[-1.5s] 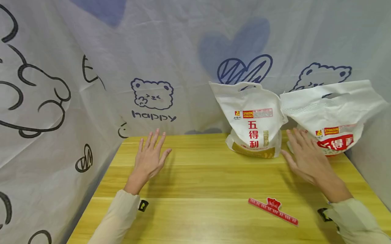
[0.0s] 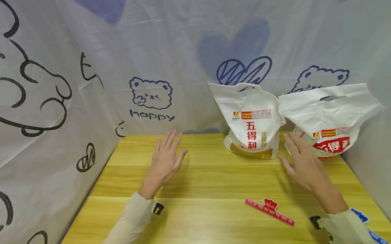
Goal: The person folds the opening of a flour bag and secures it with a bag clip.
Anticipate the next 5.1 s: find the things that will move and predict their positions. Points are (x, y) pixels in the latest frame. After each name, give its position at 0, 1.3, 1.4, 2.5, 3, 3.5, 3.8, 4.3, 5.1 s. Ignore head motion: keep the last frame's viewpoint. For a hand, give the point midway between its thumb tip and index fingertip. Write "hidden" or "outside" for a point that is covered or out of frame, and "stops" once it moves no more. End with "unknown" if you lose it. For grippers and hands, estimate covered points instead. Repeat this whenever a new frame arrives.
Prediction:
white flour bag with gold base: (250, 122) (250, 122) (250, 122) (249, 122) (248, 124) (243, 126) (236, 129) (225, 132) (216, 141)
left hand: (183, 141) (234, 142) (236, 142) (241, 141) (241, 142) (236, 144) (230, 147) (221, 152) (211, 161)
right hand: (275, 145) (261, 146) (261, 145) (258, 143) (260, 145) (255, 147) (248, 149) (239, 153) (231, 161)

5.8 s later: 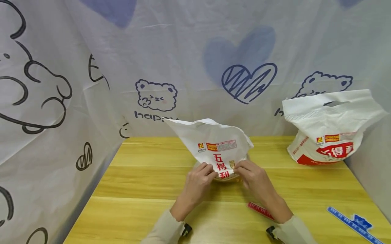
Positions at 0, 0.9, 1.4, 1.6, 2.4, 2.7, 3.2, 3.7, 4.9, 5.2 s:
left hand: (211, 170) (211, 170) (215, 151) (212, 135) (223, 119) (218, 120) (211, 120) (208, 120) stops
right hand: (232, 169) (233, 168) (241, 156) (249, 145) (246, 132) (245, 135) (242, 134) (240, 134) (243, 135) (244, 137)

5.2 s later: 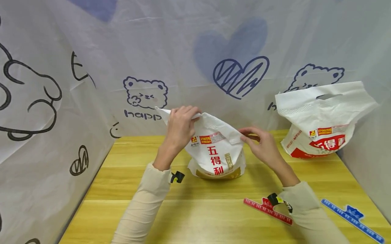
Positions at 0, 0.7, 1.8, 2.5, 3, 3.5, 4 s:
right hand: (237, 134) (248, 152) (251, 180) (255, 196) (258, 199) (260, 196) (259, 190)

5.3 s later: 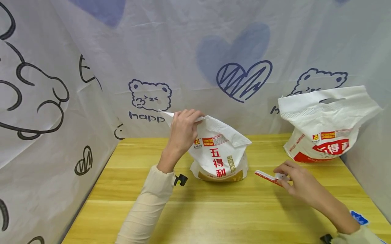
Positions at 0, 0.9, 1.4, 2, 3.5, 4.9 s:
red bag clip: (274, 180) (277, 165) (276, 158) (271, 147) (259, 128) (246, 124)
right hand: (270, 175) (274, 160) (274, 153) (271, 143) (261, 122) (247, 118)

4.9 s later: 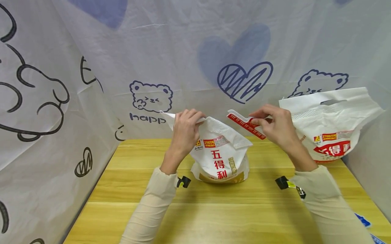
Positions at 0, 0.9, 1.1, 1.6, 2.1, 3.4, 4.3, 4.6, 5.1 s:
red bag clip: (247, 125) (238, 127) (236, 128) (232, 130) stops
left hand: (201, 120) (202, 120) (201, 120) (201, 120) (201, 119) (203, 119) (201, 122) (198, 130) (201, 146)
right hand: (248, 119) (239, 121) (238, 122) (233, 124) (231, 125) (229, 126) (238, 135) (239, 142) (240, 154)

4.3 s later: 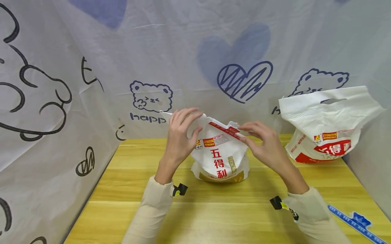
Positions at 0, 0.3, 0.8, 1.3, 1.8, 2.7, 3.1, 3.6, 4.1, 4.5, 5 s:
white flour bag with gold base: (216, 149) (216, 149) (216, 149) (216, 149) (216, 149) (214, 148) (211, 147) (199, 144) (177, 141) (162, 140) (149, 136)
red bag clip: (228, 131) (229, 131) (229, 131) (229, 131) (229, 131) (228, 133) (226, 133) (211, 130) (189, 127) (171, 124) (157, 121)
left hand: (201, 121) (198, 129) (200, 146) (207, 158) (208, 165) (210, 170) (208, 169) (197, 166) (178, 161) (163, 158) (153, 155)
right hand: (237, 134) (239, 141) (240, 153) (237, 161) (233, 164) (230, 167) (227, 165) (217, 161) (196, 156) (182, 152) (170, 149)

